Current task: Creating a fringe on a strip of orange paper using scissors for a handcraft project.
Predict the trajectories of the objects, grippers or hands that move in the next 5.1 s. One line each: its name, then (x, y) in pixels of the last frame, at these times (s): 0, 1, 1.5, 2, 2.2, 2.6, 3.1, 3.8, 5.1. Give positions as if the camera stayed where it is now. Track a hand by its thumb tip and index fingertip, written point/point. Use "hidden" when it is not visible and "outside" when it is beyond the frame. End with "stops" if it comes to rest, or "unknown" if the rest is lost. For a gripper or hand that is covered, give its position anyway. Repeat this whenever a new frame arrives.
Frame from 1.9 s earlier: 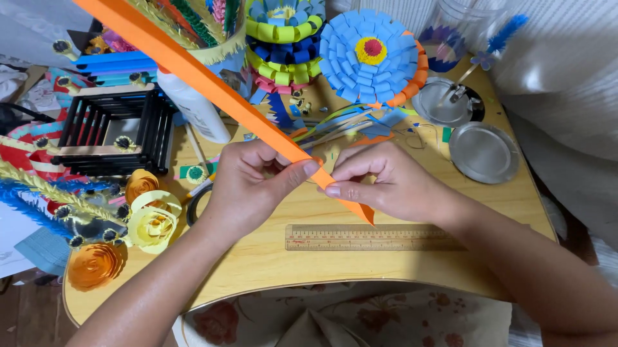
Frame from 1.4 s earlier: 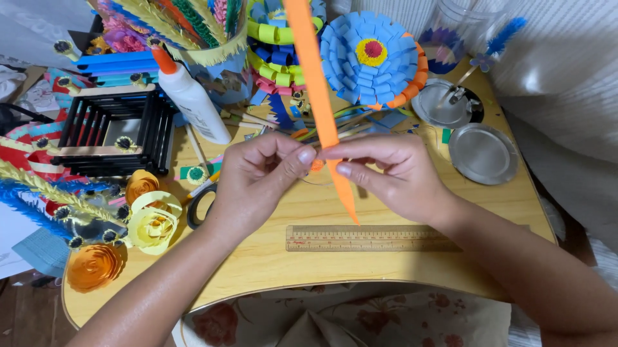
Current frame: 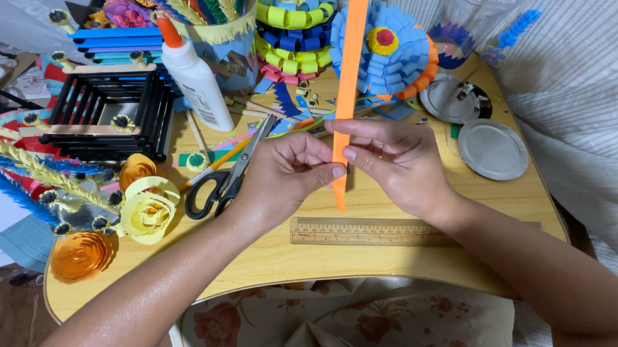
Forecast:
orange paper strip: (348, 82) (357, 76) (357, 77) (365, 72) (364, 71) (343, 81) (321, 95) (322, 109) (318, 142)
left hand: (347, 170)/(339, 160) (347, 174)/(340, 165) (348, 175)/(339, 166) (351, 184)/(340, 172) (351, 186)/(341, 174) (344, 172)/(331, 174) (333, 160)/(326, 170) (330, 155)/(329, 166) (322, 149)/(320, 158)
right hand: (342, 148)/(330, 118) (348, 154)/(348, 106) (348, 154)/(348, 105) (354, 146)/(355, 98) (353, 150)/(355, 99) (343, 170)/(342, 118) (335, 194)/(323, 136) (336, 199)/(321, 126) (338, 202)/(322, 127)

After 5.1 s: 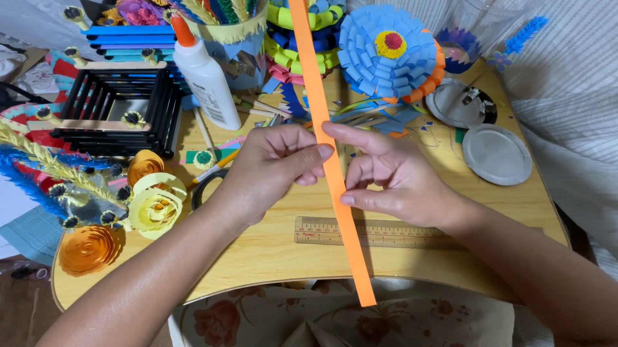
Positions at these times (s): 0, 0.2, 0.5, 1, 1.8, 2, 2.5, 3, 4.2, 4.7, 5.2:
orange paper strip: (325, 143) (336, 162) (341, 175) (352, 209) (365, 230) (366, 226) (385, 228) (449, 181) (489, 139) (483, 139) (481, 142)
left hand: (329, 149)/(327, 159) (338, 165)/(331, 178) (343, 174)/(335, 186) (317, 127)/(318, 135) (314, 123)/(307, 140) (317, 122)/(312, 136) (328, 150)/(321, 150) (317, 126)/(307, 129) (338, 150)/(340, 159) (341, 154)/(340, 134) (338, 147)/(342, 137)
right hand: (343, 202)/(330, 128) (341, 191)/(320, 138) (342, 177)/(328, 140) (344, 202)/(321, 140) (352, 217)/(310, 157) (337, 203)/(325, 129) (338, 182)/(330, 159) (340, 189)/(342, 122) (358, 154)/(354, 146) (352, 160)/(352, 134) (353, 158)/(352, 137)

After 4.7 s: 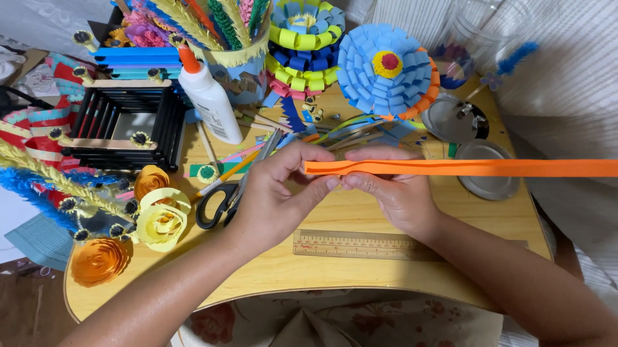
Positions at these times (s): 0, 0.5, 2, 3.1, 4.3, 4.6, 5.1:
orange paper strip: (468, 168) (466, 171) (519, 150) (537, 169) (547, 169) (545, 172) (545, 174)
black-handled scissors: (237, 188) (237, 188) (245, 189) (239, 195) (363, 163) (361, 165) (361, 168)
left hand: (338, 179)/(336, 161) (335, 172)/(338, 163) (235, 220)/(228, 199) (225, 231)/(214, 159) (350, 207)/(353, 166) (347, 209)/(351, 170) (348, 213)/(353, 174)
right hand: (348, 179)/(349, 153) (349, 177)/(348, 156) (362, 146)/(370, 136) (370, 140)/(374, 132) (386, 130)/(393, 120) (386, 135)/(396, 125) (386, 137)/(398, 130)

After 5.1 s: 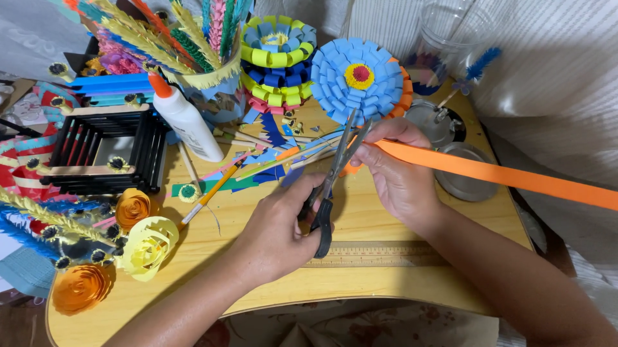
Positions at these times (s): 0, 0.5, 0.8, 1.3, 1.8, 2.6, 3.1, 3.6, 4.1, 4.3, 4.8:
orange paper strip: (507, 176) (503, 175) (501, 174) (500, 175) (499, 176) (500, 181) (500, 183) (502, 187) stops

